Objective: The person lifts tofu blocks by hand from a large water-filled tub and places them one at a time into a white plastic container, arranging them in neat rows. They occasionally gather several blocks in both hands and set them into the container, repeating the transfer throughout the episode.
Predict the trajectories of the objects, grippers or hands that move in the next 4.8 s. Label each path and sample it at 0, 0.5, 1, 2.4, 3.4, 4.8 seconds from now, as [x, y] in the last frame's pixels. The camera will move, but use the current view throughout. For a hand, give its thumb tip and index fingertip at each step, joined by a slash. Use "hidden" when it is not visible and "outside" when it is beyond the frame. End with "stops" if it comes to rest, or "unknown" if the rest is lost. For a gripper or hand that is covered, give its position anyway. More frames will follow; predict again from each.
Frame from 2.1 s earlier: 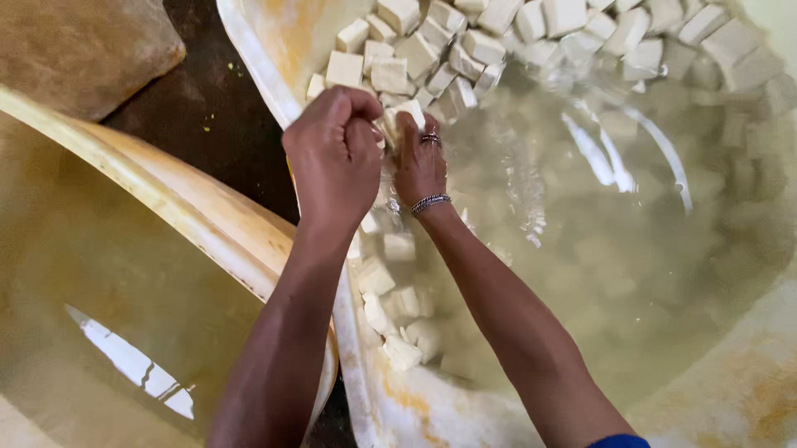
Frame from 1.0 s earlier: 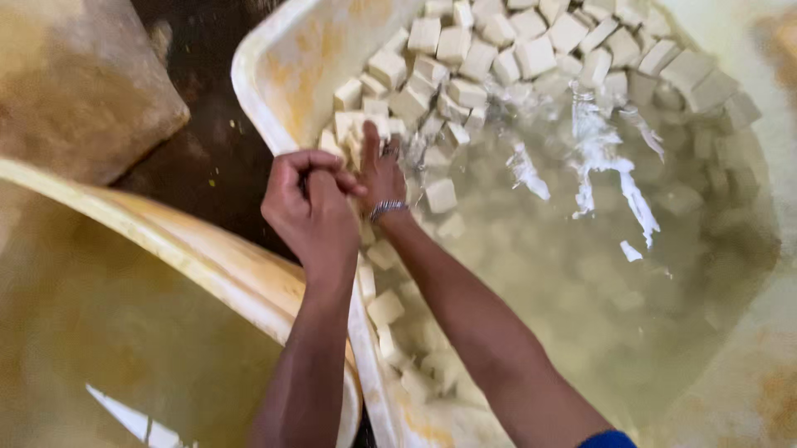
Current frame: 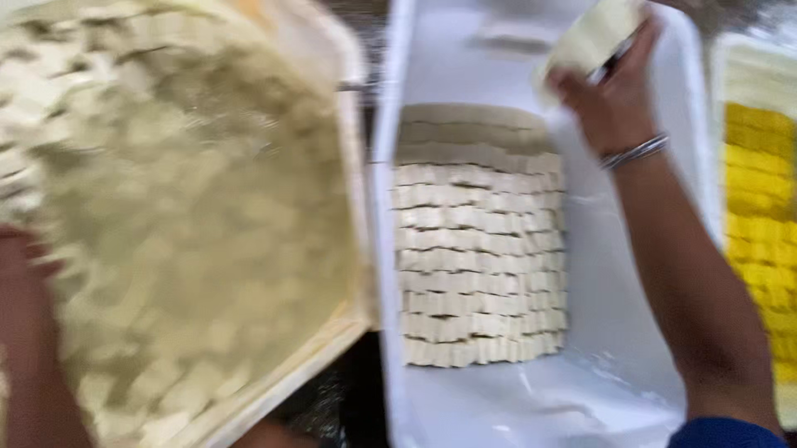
stack of white tofu blocks: [588, 45] [552, 114] [513, 140] hidden hidden hidden
stack of white tofu blocks: hidden hidden hidden hidden [227, 345] [220, 331]
left hand: [42, 245]/[40, 231] [420, 152]/[409, 126] [417, 168]/[410, 147] [25, 225]/[32, 203] outside outside
right hand: [566, 92]/[616, 44] [549, 135]/[558, 93] [521, 154]/[505, 147] [226, 276]/[211, 278] [257, 337]/[246, 324] [231, 351]/[203, 322]

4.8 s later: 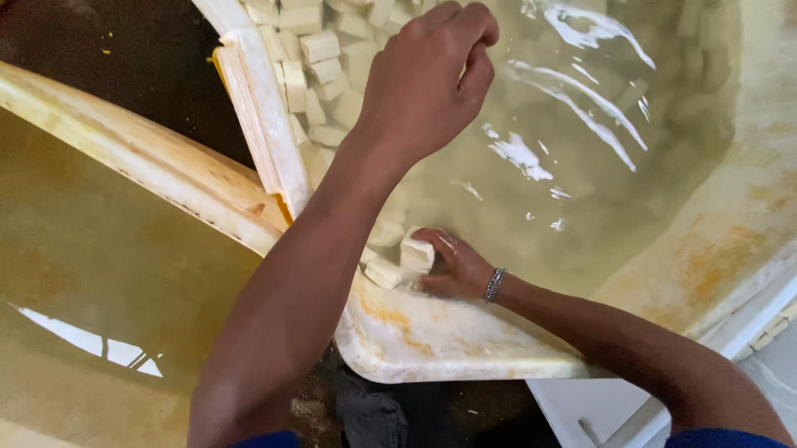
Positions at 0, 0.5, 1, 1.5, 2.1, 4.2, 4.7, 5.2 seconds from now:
stack of white tofu blocks: [417, 254] [416, 253] [403, 239] [402, 245] [391, 255] outside [758, 267] [759, 258]
left hand: [477, 52]/[481, 42] [477, 48]/[480, 39] [481, 46]/[483, 34] [482, 44]/[483, 36] [472, 56]/[479, 43] [629, 241]/[624, 219] [753, 316]/[762, 296] outside
right hand: [420, 283]/[415, 238] [417, 280]/[417, 229] [399, 269]/[406, 211] [394, 274]/[408, 209] [392, 288]/[399, 216] outside [768, 286]/[745, 258] [767, 262]/[769, 250]

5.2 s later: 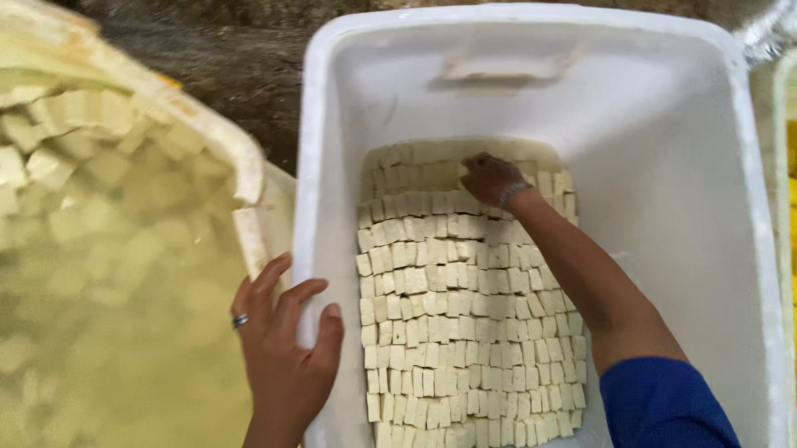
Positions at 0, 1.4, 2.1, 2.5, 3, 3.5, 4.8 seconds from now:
left hand: [331, 311]/[320, 288] outside/[298, 316] [240, 445]/[233, 397] outside outside outside outside
right hand: [462, 178]/[466, 163] [222, 198]/[219, 184] [172, 221]/[135, 215] [187, 213]/[166, 202] [194, 210]/[157, 184] [153, 187]/[111, 167] [103, 275]/[54, 242]

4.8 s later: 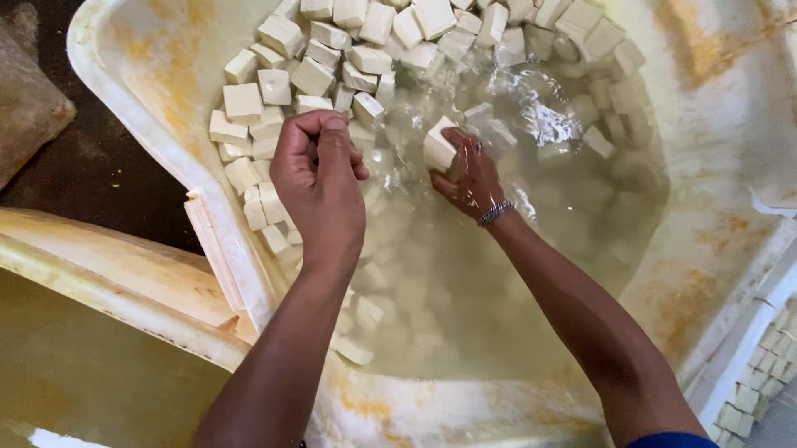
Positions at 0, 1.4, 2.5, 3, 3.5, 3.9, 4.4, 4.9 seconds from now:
stack of white tofu blocks: [440, 146] [390, 135] [440, 128] [559, 264] outside outside outside [773, 277]
left hand: [336, 122]/[343, 124] [314, 116]/[326, 118] [379, 113]/[408, 100] [507, 230]/[531, 222] [774, 341]/outside outside outside outside
right hand: [437, 174]/[448, 134] [378, 168]/[391, 121] [409, 170]/[481, 88] [523, 321]/[612, 281] [759, 409]/outside outside outside [731, 287]/outside

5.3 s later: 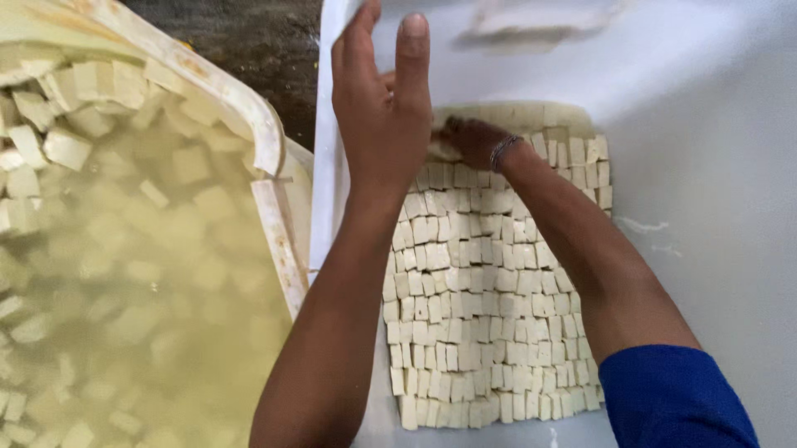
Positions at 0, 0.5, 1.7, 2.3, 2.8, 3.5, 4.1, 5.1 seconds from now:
stack of white tofu blocks: hidden hidden hidden hidden hidden [187, 229] [125, 260] [408, 102]
left hand: [411, 26]/outside [425, 26]/[399, 2] [46, 311]/[65, 303] outside outside outside outside [30, 371]/[25, 367]
right hand: [455, 157]/[428, 134] [413, 157]/[426, 142] [193, 189]/[190, 184] [277, 196]/[277, 178] [265, 201]/[262, 169] [187, 242]/[181, 209] [143, 289]/[112, 243] [410, 128]/[414, 85]

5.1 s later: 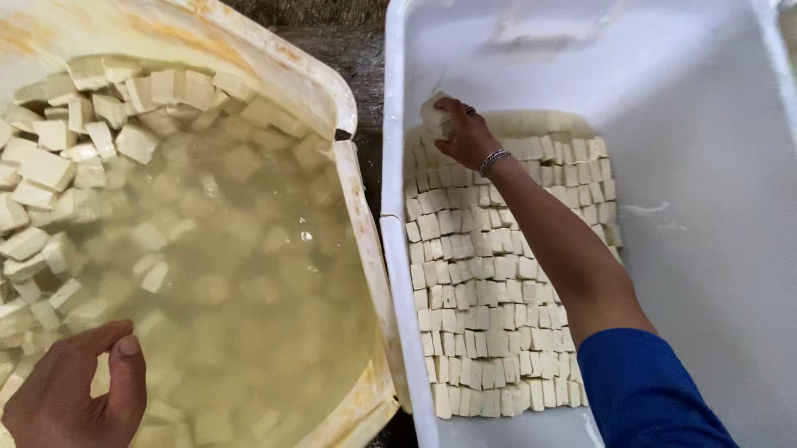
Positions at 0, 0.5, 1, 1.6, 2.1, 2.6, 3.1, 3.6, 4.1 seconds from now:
stack of white tofu blocks: [436, 118] [423, 155] hidden hidden hidden hidden hidden hidden hidden
left hand: [128, 334]/[120, 332] [146, 337]/[136, 334] [146, 317]/[141, 313] outside outside outside outside outside outside
right hand: [437, 141]/[442, 104] [434, 170]/[412, 158] [425, 168]/[428, 150] [292, 207]/[274, 209] [332, 255]/[330, 248] [273, 341]/[267, 314] [260, 395]/[238, 365] [256, 400]/[243, 351] [236, 402]/[229, 367]

